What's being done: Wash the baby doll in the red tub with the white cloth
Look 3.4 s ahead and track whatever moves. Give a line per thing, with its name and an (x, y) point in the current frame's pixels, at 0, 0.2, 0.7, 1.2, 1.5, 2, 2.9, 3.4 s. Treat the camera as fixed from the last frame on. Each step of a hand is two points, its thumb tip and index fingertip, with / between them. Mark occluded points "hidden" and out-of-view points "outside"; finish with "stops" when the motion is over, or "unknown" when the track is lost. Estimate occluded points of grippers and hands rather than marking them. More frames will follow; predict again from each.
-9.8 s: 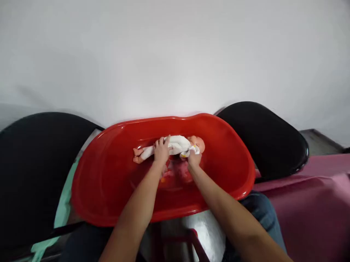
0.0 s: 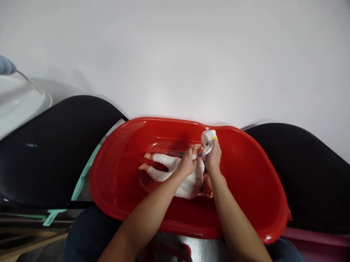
white cloth with yellow patch: hidden (190, 145) (199, 148) (191, 145) (195, 144) (198, 142) (205, 146) (197, 146)

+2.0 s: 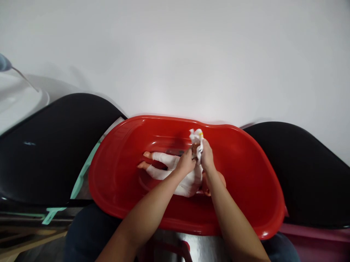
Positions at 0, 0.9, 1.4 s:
white cloth with yellow patch: (197, 140) (204, 144) (197, 144)
right hand: (205, 139)/(198, 141) (211, 138)/(207, 144) (195, 142)/(196, 141)

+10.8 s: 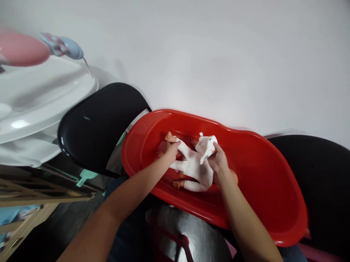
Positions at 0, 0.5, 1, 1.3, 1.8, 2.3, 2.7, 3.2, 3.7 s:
white cloth with yellow patch: (206, 146) (177, 136) (189, 137) (194, 141) (200, 141) (188, 139) (194, 141) (198, 144) (187, 137)
right hand: (213, 141)/(207, 141) (175, 134)/(176, 131) (186, 134)/(187, 133) (196, 130)/(195, 137) (205, 130)/(203, 134) (184, 137)/(185, 137) (192, 133)/(194, 136) (202, 130)/(196, 133) (183, 139)/(186, 132)

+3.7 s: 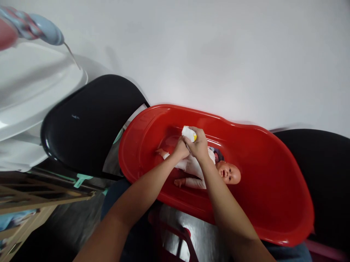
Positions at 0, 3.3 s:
baby doll with white body: (195, 166) (204, 161)
white cloth with yellow patch: (189, 134) (184, 145)
left hand: (195, 140)/(197, 138) (192, 153)/(189, 143)
right hand: (184, 136)/(188, 129) (182, 142)/(181, 138)

